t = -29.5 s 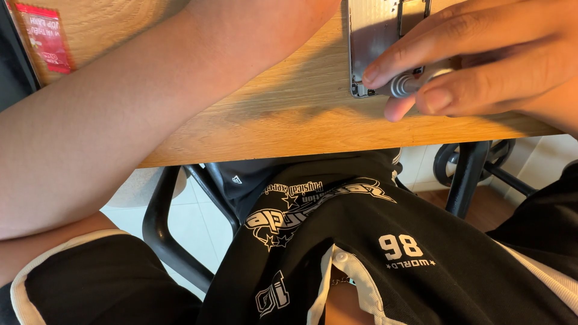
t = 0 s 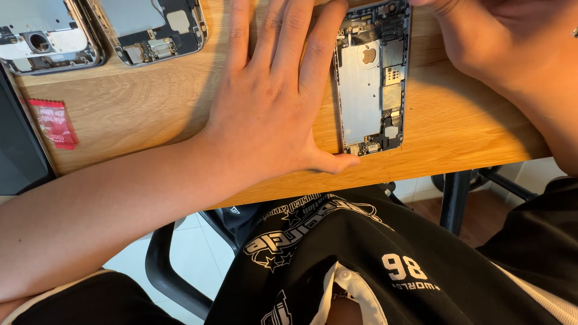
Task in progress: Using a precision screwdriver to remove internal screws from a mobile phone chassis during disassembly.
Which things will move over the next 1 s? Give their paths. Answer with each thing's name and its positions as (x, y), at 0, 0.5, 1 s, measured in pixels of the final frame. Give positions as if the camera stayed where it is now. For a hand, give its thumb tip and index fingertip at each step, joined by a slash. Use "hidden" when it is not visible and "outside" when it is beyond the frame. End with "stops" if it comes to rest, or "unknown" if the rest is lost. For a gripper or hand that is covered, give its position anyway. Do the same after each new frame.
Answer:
left hand: (365, 160)/outside (365, 160)/outside (376, 88)/(351, 43)

